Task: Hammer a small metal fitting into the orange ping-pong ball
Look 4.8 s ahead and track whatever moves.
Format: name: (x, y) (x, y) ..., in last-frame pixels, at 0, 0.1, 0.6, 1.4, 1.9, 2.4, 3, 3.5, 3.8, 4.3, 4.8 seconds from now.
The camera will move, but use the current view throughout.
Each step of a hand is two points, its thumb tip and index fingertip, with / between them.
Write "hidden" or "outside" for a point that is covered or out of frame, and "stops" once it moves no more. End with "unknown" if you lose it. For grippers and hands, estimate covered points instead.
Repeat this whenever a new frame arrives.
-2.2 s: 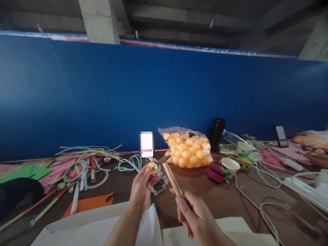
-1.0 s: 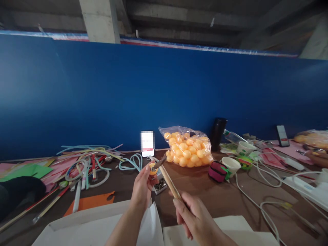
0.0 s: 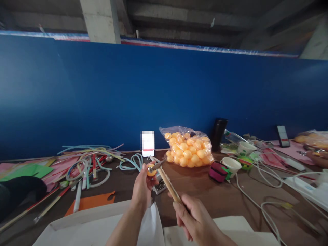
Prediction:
right hand: (174, 200)/(168, 199) (174, 200)/(168, 199) (174, 201)/(170, 206) (174, 200)/(170, 203) (174, 200)/(169, 204) (174, 201)/(169, 203) (174, 200)/(169, 199) (174, 200)/(169, 197) (174, 200)/(169, 199) (173, 201)/(168, 204) (174, 199)/(171, 207)

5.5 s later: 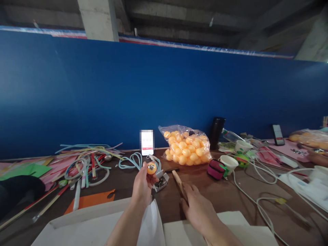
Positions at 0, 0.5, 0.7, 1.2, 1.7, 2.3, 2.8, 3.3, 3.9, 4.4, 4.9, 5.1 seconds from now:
orange ping-pong ball with metal studs: (152, 168) (152, 168) (151, 168) (151, 168) (152, 169) (152, 168) (161, 169) (161, 170) (164, 171) stops
wooden-handled hammer: (183, 193) (187, 203) stops
left hand: (147, 162)/(153, 163) (147, 162)/(154, 163) (146, 161)/(153, 162) (147, 162)/(153, 163) (148, 163)/(155, 164) (148, 162)/(154, 162) (158, 167)/(160, 162) (158, 167)/(160, 162) (162, 169)/(164, 165) stops
right hand: (185, 199)/(181, 186) (180, 188)/(175, 184) (169, 183)/(166, 183) (160, 181)/(158, 184) (161, 184)/(159, 184) (162, 171)/(161, 173) (173, 170)/(174, 169) (173, 171)/(171, 168) (175, 170)/(175, 166) stops

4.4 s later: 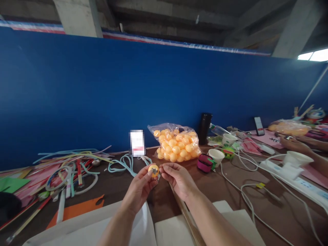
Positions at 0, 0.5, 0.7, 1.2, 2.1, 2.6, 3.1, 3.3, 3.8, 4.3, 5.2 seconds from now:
left hand: (152, 171)/(155, 165) (151, 171)/(153, 165) (150, 171)/(154, 166) (153, 172)/(159, 166) (154, 171)/(158, 166) (153, 171)/(158, 166) (153, 171)/(157, 166) (153, 170)/(158, 166) (154, 171)/(159, 169) stops
right hand: (165, 167)/(164, 166) (164, 169)/(164, 168) (164, 169)/(165, 167) (161, 171)/(161, 170) (160, 175)/(157, 174) (160, 172)/(160, 173) (162, 172)/(164, 171) (162, 172)/(162, 171) (162, 172)/(160, 172) (161, 173)/(161, 175) (160, 175)/(162, 176)

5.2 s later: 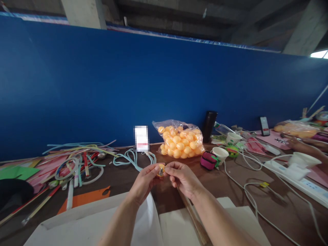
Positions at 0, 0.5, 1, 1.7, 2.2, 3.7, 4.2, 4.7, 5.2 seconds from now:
orange ping-pong ball with metal studs: (161, 170) (162, 171) (162, 171) (162, 171) (162, 172) (161, 172) (154, 163) (150, 161) (148, 161)
wooden-handled hammer: (183, 197) (183, 197) (183, 197) (183, 197) (183, 197) (183, 197) (179, 188) (176, 177) (170, 180)
small metal tack: (164, 169) (164, 169) (165, 170) (165, 170) (165, 170) (164, 173) (155, 163) (151, 160) (150, 161)
left hand: (159, 166)/(165, 164) (160, 166)/(167, 166) (160, 165)/(167, 166) (161, 167)/(167, 167) (161, 167)/(168, 168) (162, 167)/(168, 168) (150, 161)/(153, 159) (148, 160)/(149, 158) (148, 160)/(149, 157)
right hand: (165, 169)/(166, 170) (166, 169)/(167, 171) (166, 169)/(168, 171) (166, 169)/(168, 171) (166, 170)/(168, 171) (164, 171)/(167, 172) (179, 194)/(183, 184) (174, 174)/(167, 173) (169, 181)/(163, 182)

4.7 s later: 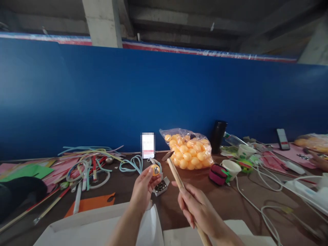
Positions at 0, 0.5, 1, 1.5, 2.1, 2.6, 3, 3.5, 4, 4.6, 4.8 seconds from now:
wooden-handled hammer: (182, 191) (176, 193) (175, 194) (175, 195) (174, 196) (175, 196) (176, 195) (178, 194) (175, 195) stops
right hand: (180, 187)/(173, 185) (175, 194)/(168, 195) (174, 195)/(167, 196) (174, 195)/(167, 196) (174, 197)/(166, 196) (174, 195)/(166, 195) (175, 194)/(167, 193) (178, 193)/(169, 190) (175, 196)/(167, 194) (174, 195)/(167, 197) (174, 194)/(167, 194)

